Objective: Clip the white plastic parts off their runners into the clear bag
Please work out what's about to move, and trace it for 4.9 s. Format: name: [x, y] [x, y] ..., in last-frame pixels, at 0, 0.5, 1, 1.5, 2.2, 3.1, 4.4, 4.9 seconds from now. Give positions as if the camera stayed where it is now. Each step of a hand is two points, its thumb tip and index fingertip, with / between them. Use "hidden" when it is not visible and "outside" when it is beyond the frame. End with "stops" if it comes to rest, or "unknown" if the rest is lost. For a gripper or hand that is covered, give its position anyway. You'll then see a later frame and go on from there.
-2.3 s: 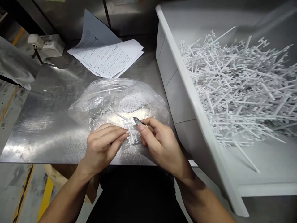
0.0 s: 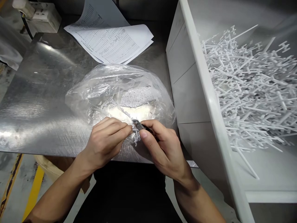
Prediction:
metal nail clippers: [140, 126] [140, 125] [139, 122] [144, 127] [142, 128] [139, 128] [156, 124] [151, 123]
white plastic runner: [135, 132] [134, 130] [136, 130] [131, 125] [132, 122] [133, 116] [130, 115] [139, 128]
left hand: [124, 130]/[132, 132] [125, 130]/[133, 132] [128, 131]/[133, 130] [126, 126]/[129, 127] [126, 124]/[130, 124] [126, 116]/[130, 116] [126, 117]/[131, 119] [131, 130]/[135, 133]
right hand: [139, 129]/[137, 132] [137, 129]/[136, 129] [141, 124]/[140, 132] [146, 129]/[144, 135] [143, 131]/[141, 134] [140, 133]/[138, 130] [152, 129]/[152, 125] [147, 128]/[148, 127]

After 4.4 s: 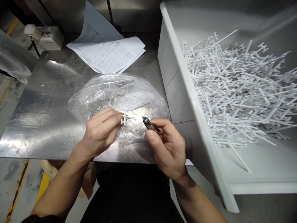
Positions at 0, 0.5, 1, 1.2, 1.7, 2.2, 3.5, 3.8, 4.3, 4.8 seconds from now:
metal nail clippers: [149, 125] [144, 124] [144, 124] [145, 122] [143, 128] [143, 126] [142, 128] [141, 125] [139, 129] [139, 130]
white plastic runner: [126, 118] [135, 130] [137, 132] [137, 129] [137, 130] [137, 131] [132, 123] [132, 121] stops
left hand: [122, 121]/[127, 122] [128, 132]/[131, 134] [129, 134]/[133, 137] [130, 131]/[135, 132] [130, 132]/[136, 133] [130, 131]/[135, 134] [125, 124]/[128, 125] [125, 121]/[128, 122] stops
right hand: [145, 130]/[146, 126] [141, 129]/[142, 128] [143, 126]/[142, 129] [144, 123]/[142, 129] [140, 132]/[140, 132] [142, 128]/[141, 130] [141, 131]/[142, 134] [142, 126]/[140, 131] [137, 133]/[138, 134] [137, 134]/[138, 136]

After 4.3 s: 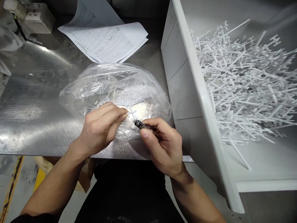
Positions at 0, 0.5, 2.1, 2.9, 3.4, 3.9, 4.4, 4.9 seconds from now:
metal nail clippers: [141, 125] [141, 126] [146, 119] [148, 128] [118, 129] [141, 146] [147, 125] [143, 125]
white plastic runner: [132, 115] [132, 114] [121, 111] hidden hidden hidden hidden hidden
white plastic runner: hidden hidden hidden hidden hidden outside [129, 134] [134, 131]
left hand: [125, 115]/[127, 115] [125, 116]/[128, 117] [121, 112]/[124, 113] [66, 168]/[64, 164] unknown
right hand: [139, 129]/[140, 131] [139, 130]/[139, 132] [147, 119]/[144, 123] [138, 141]/[122, 137] [111, 140]/[121, 128] [136, 151]/[134, 138] [145, 134]/[142, 120] [142, 130]/[140, 122]

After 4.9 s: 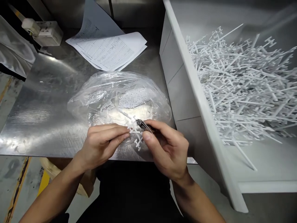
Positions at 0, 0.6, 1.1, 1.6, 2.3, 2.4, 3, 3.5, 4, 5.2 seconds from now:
metal nail clippers: [143, 126] [142, 125] [146, 124] [141, 128] [148, 125] [147, 127] [146, 130] [149, 128] [146, 132] [152, 127]
white plastic runner: [136, 133] [135, 134] [138, 132] [137, 133] [135, 128] [135, 127] [132, 127] [132, 122] [132, 123] [127, 120]
left hand: [129, 135]/[133, 135] [127, 136]/[137, 136] [129, 135]/[135, 132] [129, 135]/[136, 134] [128, 131]/[133, 129] [127, 130]/[132, 128] [124, 131]/[129, 126] [127, 125]/[132, 122] [127, 126]/[134, 123] [124, 122]/[129, 123]
right hand: [143, 131]/[141, 123] [141, 129]/[139, 124] [144, 126]/[142, 124] [140, 131]/[138, 129] [149, 126]/[147, 124] [147, 130]/[146, 128] [146, 132]/[144, 129] [147, 130]/[145, 128] [143, 135]/[142, 131] [151, 131]/[150, 126]

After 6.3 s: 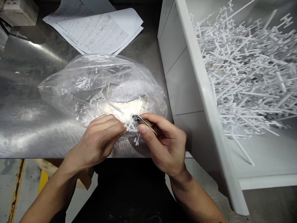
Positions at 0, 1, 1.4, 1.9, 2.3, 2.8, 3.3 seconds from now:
metal nail clippers: [141, 121] [140, 123] [139, 122] [147, 117] [144, 127] [143, 123] [141, 130]
white plastic runner: [133, 128] [133, 129] [134, 127] [133, 122] [128, 122] [130, 119] [128, 118]
left hand: [121, 130]/[124, 137] [125, 130]/[127, 136] [125, 130]/[130, 134] [124, 126]/[128, 129] [118, 125]/[126, 125] [119, 122]/[126, 123] [120, 123]/[126, 122]
right hand: [137, 125]/[136, 118] [136, 127]/[136, 122] [137, 125]/[135, 120] [146, 120]/[143, 118] [142, 129]/[140, 127] [142, 124]/[139, 123] [137, 133]/[137, 128]

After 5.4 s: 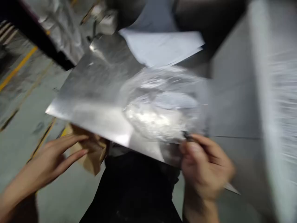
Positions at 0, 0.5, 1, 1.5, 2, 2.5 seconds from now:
metal nail clippers: hidden [192, 141] [204, 137] [223, 140] [221, 137] [203, 133]
white plastic runner: hidden hidden hidden [208, 149] [206, 145] [194, 137]

